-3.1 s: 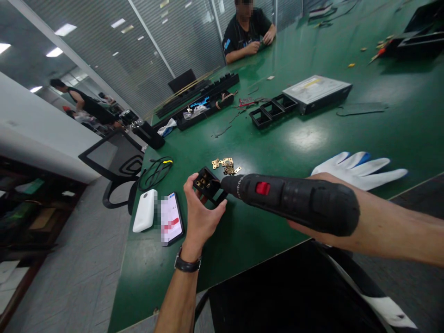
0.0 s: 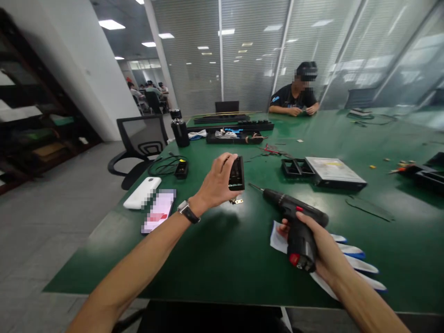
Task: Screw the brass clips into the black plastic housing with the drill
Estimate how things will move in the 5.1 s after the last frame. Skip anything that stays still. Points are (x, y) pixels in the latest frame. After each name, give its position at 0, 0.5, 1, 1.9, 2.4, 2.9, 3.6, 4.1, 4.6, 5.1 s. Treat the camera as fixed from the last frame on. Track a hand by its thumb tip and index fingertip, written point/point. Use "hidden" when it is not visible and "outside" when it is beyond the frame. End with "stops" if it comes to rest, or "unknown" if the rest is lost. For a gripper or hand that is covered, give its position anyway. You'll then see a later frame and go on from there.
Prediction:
black cordless drill: (295, 213) (276, 207) stops
black plastic housing: (236, 174) (213, 190) (210, 194) (213, 199) (215, 201) (219, 201) (220, 205) (213, 201) stops
brass clip: hidden hidden hidden (232, 200) (229, 191) (221, 188) (230, 188) hidden hidden hidden
left hand: (241, 191)/(239, 156) (210, 184)/(213, 177) unknown
right hand: (291, 217)/(287, 218) (267, 223)/(277, 195) (208, 204)/(204, 181) (236, 203)/(234, 204) (229, 187)/(228, 188) (220, 187)/(221, 186) (230, 181)/(228, 188) (243, 204)/(243, 202) (242, 198)/(245, 196) (241, 197)/(244, 192)

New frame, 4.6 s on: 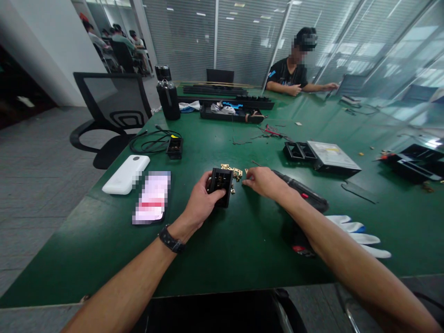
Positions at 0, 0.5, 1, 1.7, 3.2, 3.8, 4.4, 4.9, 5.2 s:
brass clip: (243, 182) hidden hidden hidden (232, 176) (234, 182) hidden hidden hidden
left hand: (227, 191)/(223, 176) (226, 191)/(221, 176) (227, 191)/(222, 177) (226, 190)/(221, 177) (232, 197)/(231, 181) (233, 196)/(231, 181) (229, 190)/(224, 176) (214, 184)/(203, 169) (176, 188)/(159, 166)
right hand: (245, 182)/(248, 179) (244, 181)/(247, 175) (244, 183)/(247, 178) (247, 183)/(246, 181) (234, 177)/(229, 176) (233, 176)/(233, 180) (231, 178)/(224, 171) (231, 181)/(226, 180) (229, 182)/(226, 180)

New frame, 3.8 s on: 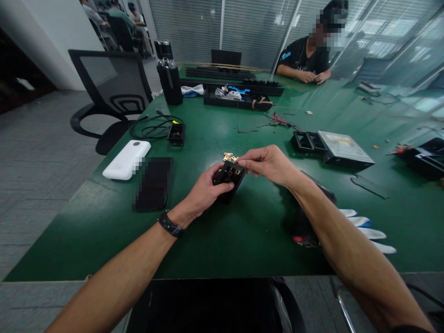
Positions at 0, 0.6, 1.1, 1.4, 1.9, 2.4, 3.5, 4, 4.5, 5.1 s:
black plastic housing: (230, 179) (223, 172) (227, 179) (226, 179) (226, 180) (227, 180) (228, 181) stops
left hand: (236, 185)/(233, 169) (232, 179)/(227, 164) (216, 172)/(204, 156) (176, 175)/(159, 152) (173, 175)/(164, 164) (184, 170)/(167, 153) (226, 177)/(220, 162) (170, 176)/(152, 157) (170, 174)/(157, 160) (221, 178)/(211, 160)
right hand: (236, 164)/(236, 168) (234, 166)/(226, 158) (233, 170)/(229, 168) stops

